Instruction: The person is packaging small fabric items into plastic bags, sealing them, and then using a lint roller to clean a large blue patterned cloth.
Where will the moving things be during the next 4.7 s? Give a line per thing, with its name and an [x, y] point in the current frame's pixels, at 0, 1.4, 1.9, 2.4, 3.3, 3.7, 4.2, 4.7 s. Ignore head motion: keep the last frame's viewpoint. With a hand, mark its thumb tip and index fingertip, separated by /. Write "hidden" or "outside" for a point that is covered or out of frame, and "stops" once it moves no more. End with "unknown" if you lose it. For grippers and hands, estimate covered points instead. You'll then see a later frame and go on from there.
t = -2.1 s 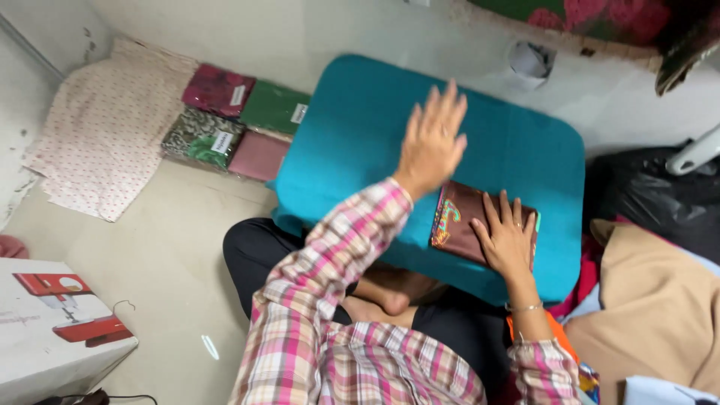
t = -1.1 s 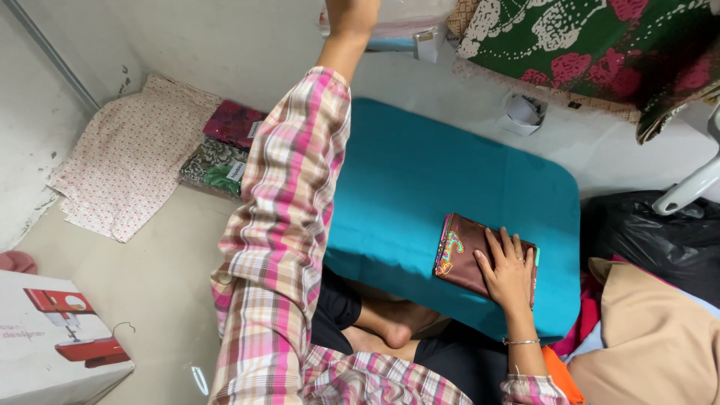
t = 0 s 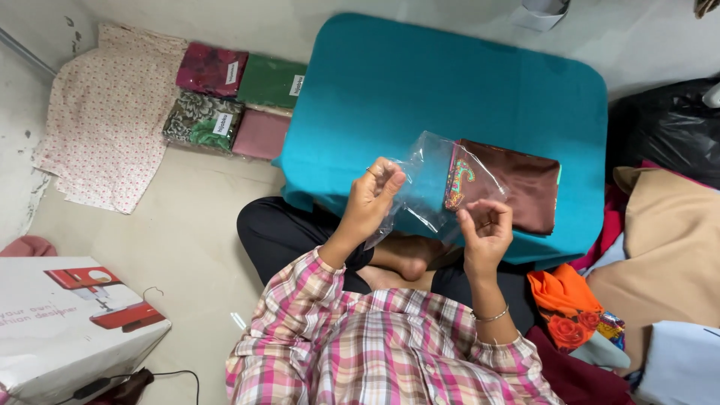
clear plastic bag: [436, 194] [382, 166] [378, 165] [391, 170] [395, 170] [391, 172] [370, 142] [365, 134]
left hand: [399, 175]/[400, 182] [310, 139]/[302, 123] [393, 226]/[404, 207] [410, 238]/[418, 217] [369, 137]/[363, 106] [378, 149]/[363, 114] [384, 146]/[365, 104] [482, 181]/[490, 125]
right hand: [463, 211]/[484, 202] [415, 234]/[410, 229] [410, 226]/[396, 206] [379, 194]/[372, 167] [354, 177]/[357, 132] [382, 179]/[385, 140] [497, 167]/[495, 147] [520, 182]/[514, 163]

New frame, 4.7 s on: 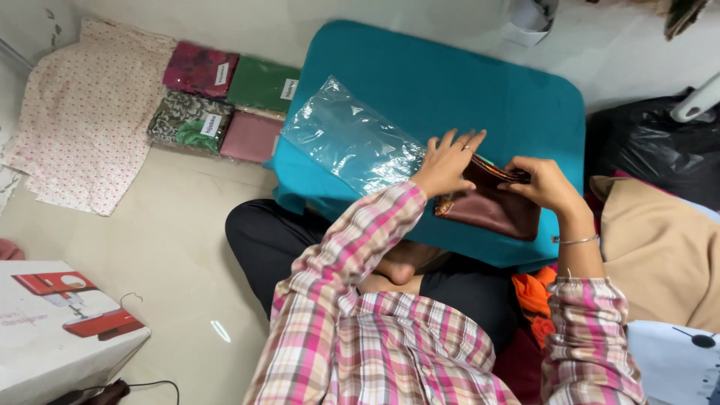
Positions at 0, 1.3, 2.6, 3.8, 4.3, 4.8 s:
folded brown patterned satin scarf: [489, 198] [493, 199] [435, 225] [423, 178] [409, 175] [410, 178]
clear plastic bag: [358, 139] [360, 144] [373, 146] [393, 120] stops
left hand: [470, 188]/[479, 134] [399, 191]/[388, 172] [416, 203]/[434, 192] [416, 149]/[412, 161] [407, 155]/[397, 159] [406, 160]/[400, 156]
right hand: [507, 190]/[501, 171] [487, 208]/[488, 204] [437, 216]/[431, 211] [427, 188]/[428, 178] [425, 185]/[416, 175] [407, 179]/[410, 142]

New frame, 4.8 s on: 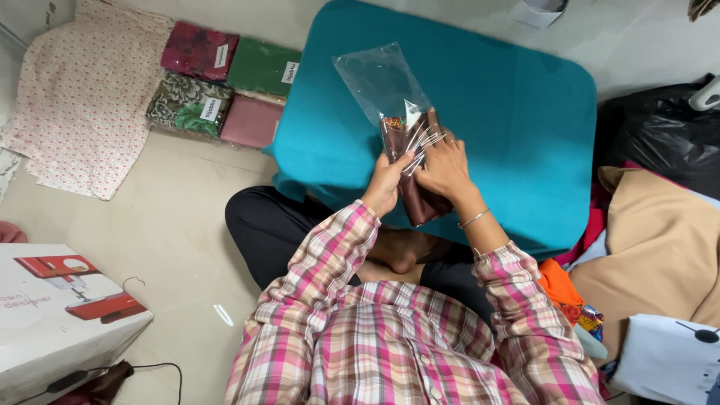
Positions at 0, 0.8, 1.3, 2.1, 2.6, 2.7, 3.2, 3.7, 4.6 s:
folded brown patterned satin scarf: [415, 166] [434, 191] [429, 206] [421, 204] [408, 182] [406, 176] [396, 152] stops
clear plastic bag: [394, 110] [394, 140] [393, 155] [396, 167] [401, 167] stops
left hand: [411, 148]/[405, 143] [420, 177]/[417, 176] [415, 197]/[406, 196] [419, 208]/[414, 207] [436, 245]/[433, 235] [435, 246]/[434, 236] [436, 247]/[433, 233] [420, 241]/[409, 256] [426, 248]/[412, 259]
right hand: [412, 168]/[416, 129] [465, 223]/[464, 222] [454, 230]/[456, 223] [442, 222]/[447, 213] [434, 194]/[434, 194] [431, 189]/[433, 191] [439, 160]/[423, 160] [422, 212]/[413, 191] [382, 146]/[391, 107]

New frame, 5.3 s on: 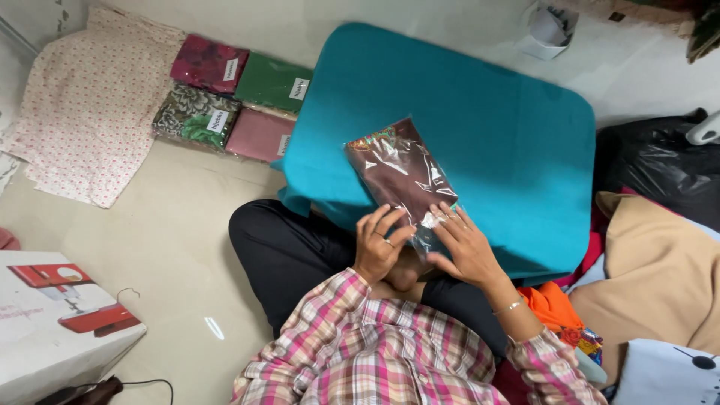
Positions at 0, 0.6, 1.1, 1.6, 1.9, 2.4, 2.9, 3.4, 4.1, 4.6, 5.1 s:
folded brown patterned satin scarf: [402, 173] [395, 158] [400, 164] [402, 163] [402, 163] [402, 163] [402, 163] [402, 163] [403, 175] stops
clear plastic bag: [408, 187] [409, 171] [414, 170] [417, 169] [417, 169] [417, 169] [415, 166] [418, 174] [414, 184] stops
white hijabku label card: hidden hidden hidden hidden hidden [535, 81] [517, 216] [461, 200] [445, 194] [422, 191] [422, 196]
left hand: [411, 234]/[413, 228] [472, 146]/[473, 129] [408, 168]/[393, 134] [404, 166]/[390, 133] [400, 165]/[389, 139] [403, 167]/[393, 143] [470, 222]/[479, 214] [473, 230]/[490, 223] [464, 247]/[473, 252] [461, 251]/[471, 254] [460, 252]/[469, 255]
right hand: [422, 254]/[425, 214] [476, 202]/[466, 193] [487, 200]/[486, 190] [550, 35]/[546, 24] [533, 36]/[551, 20] [559, 77]/[551, 73] [521, 212]/[524, 203] [467, 200]/[468, 193] [456, 196]/[464, 182] [432, 206]/[430, 194] [432, 216]/[422, 195]

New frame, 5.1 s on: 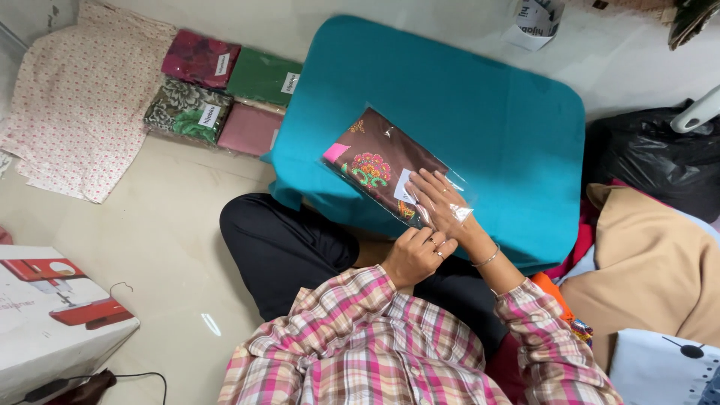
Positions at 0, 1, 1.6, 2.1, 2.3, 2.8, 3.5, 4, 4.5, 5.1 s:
white hijabku label card: [406, 186] [389, 169] [386, 152] [373, 159] [373, 158] [378, 159] [377, 140] [374, 140] [371, 143] [366, 144]
left hand: [441, 239]/[450, 243] [439, 235]/[449, 238] [436, 236]/[446, 242] [437, 238]/[448, 242] [437, 239]/[449, 242] [436, 238]/[447, 242] [433, 243]/[436, 220] [411, 218]/[410, 209] [398, 220]/[402, 204] [382, 206]/[388, 195]
right hand: [416, 205]/[406, 184] [403, 181]/[399, 178] [406, 179]/[395, 156] [392, 178]/[380, 170] [384, 172]/[373, 155] [384, 170]/[376, 153] [389, 161]/[385, 136] [385, 169]/[377, 152] [386, 168]/[373, 159] [377, 166]/[367, 150]

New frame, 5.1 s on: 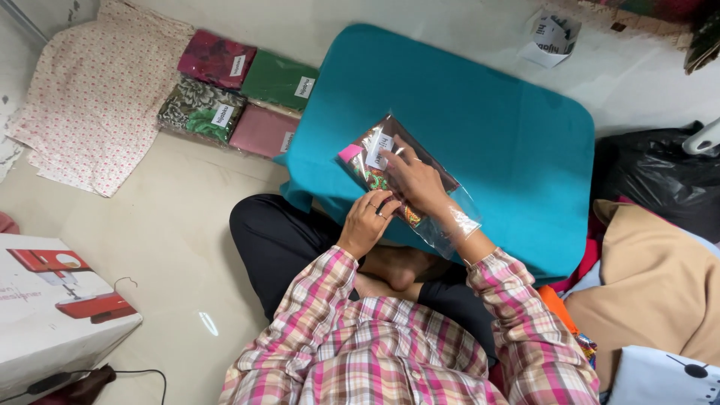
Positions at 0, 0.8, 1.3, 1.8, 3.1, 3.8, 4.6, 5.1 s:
folded brown patterned satin scarf: [398, 171] [398, 171] [400, 171] [457, 194] [407, 155] [398, 157] [395, 165] [396, 163]
clear plastic bag: [409, 186] [410, 183] [412, 186] [451, 193] [406, 178] [401, 176] [396, 165] [398, 164]
left hand: [392, 213]/[398, 202] [392, 213]/[397, 203] [399, 218]/[408, 207] [428, 184]/[436, 175] [368, 165]/[385, 152] [372, 225]/[385, 217] [358, 192]/[353, 182] [362, 185]/[360, 174]
right hand: [389, 173]/[380, 157] [381, 166]/[384, 150] [465, 223]/[464, 207] [472, 211]/[493, 173] [450, 248]/[446, 243] [442, 217]/[434, 210] [430, 193]/[438, 177] [374, 166]/[372, 138]

